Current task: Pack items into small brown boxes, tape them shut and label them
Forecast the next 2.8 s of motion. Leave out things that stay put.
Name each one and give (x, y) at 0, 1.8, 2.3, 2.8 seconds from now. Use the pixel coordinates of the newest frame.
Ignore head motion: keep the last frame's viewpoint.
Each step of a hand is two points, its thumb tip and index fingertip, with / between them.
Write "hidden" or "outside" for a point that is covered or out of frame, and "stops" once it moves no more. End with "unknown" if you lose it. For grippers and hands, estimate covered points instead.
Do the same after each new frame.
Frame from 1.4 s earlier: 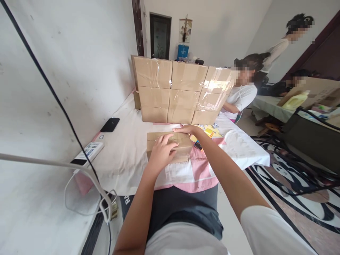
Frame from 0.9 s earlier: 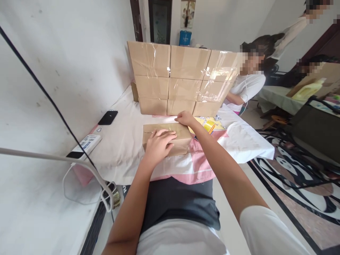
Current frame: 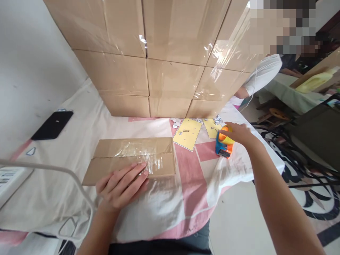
taped small brown box: (132, 160) (131, 148) (130, 148) hidden
orange and blue tape dispenser with yellow roll: (225, 142) (232, 137) stops
left hand: (144, 172)/(147, 172) (148, 167)/(147, 160) (141, 164)/(142, 162) unknown
right hand: (219, 130)/(223, 124) (212, 117)/(211, 119) (214, 113)/(211, 117) (211, 113)/(213, 118)

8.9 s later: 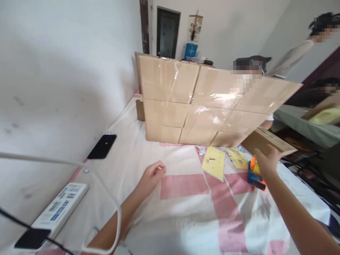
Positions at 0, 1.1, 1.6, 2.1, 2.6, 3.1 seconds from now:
left hand: (164, 169)/(161, 174) (136, 125)/(132, 122) (132, 127)/(132, 125) (133, 127)/(134, 126) stops

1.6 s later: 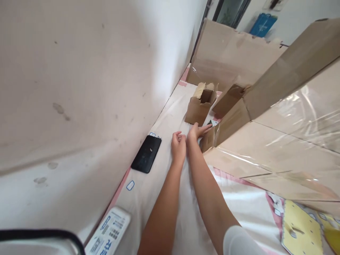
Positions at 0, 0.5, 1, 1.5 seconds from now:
left hand: (183, 136)/(181, 133) (183, 136)/(184, 135) (187, 139)/(188, 139) (184, 138)/(186, 138)

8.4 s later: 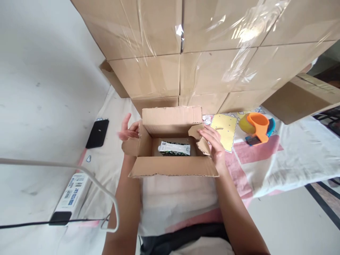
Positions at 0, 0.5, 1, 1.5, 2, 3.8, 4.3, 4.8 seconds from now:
orange and blue tape dispenser with yellow roll: (257, 127) (257, 127) (257, 127) (257, 127) (257, 127) (254, 122) (268, 118) (282, 135)
left hand: (120, 130)/(132, 115) (148, 132)/(148, 118) unknown
right hand: (202, 144)/(194, 131) (224, 158)/(199, 131) (217, 174)/(199, 134) (200, 172)/(199, 129) (196, 142)/(200, 124) (244, 129)/(242, 127) (320, 112)/(277, 104) (311, 129)/(277, 125)

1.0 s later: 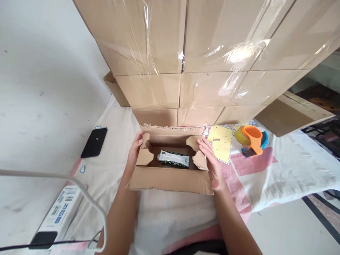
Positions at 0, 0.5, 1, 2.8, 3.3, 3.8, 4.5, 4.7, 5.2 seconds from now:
small brown box with worn flaps: (171, 159) (170, 160) (171, 151) (168, 154) stops
orange and blue tape dispenser with yellow roll: (251, 140) (251, 140) (251, 140) (248, 134) (260, 132) (274, 149) (269, 144) (271, 147) (271, 147)
right hand: (216, 188)/(198, 147) (200, 186)/(198, 141) (195, 154)/(199, 136) (239, 140)/(237, 139) (304, 130)/(268, 120) (298, 146)/(268, 140) (272, 148)/(261, 140) (313, 149)/(270, 141) (311, 152)/(264, 150)

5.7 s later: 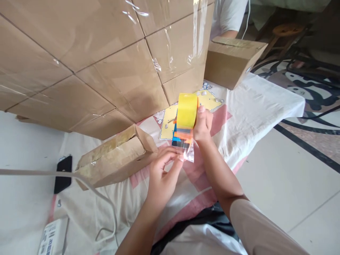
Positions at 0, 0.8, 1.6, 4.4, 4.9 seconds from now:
small brown box with worn flaps: (116, 158) (116, 158) (116, 158) (116, 158) (109, 159)
orange and blue tape dispenser with yellow roll: (185, 120) (182, 126) (178, 131) (148, 135) (148, 135)
strip of clear tape: hidden hidden hidden (123, 152) (93, 159)
left hand: (182, 156)/(185, 165) (174, 160)/(171, 173) (174, 152)/(172, 165) (122, 193)/(122, 195) (108, 175)/(94, 166)
right hand: (207, 102)/(190, 117) (203, 107)/(178, 113) unknown

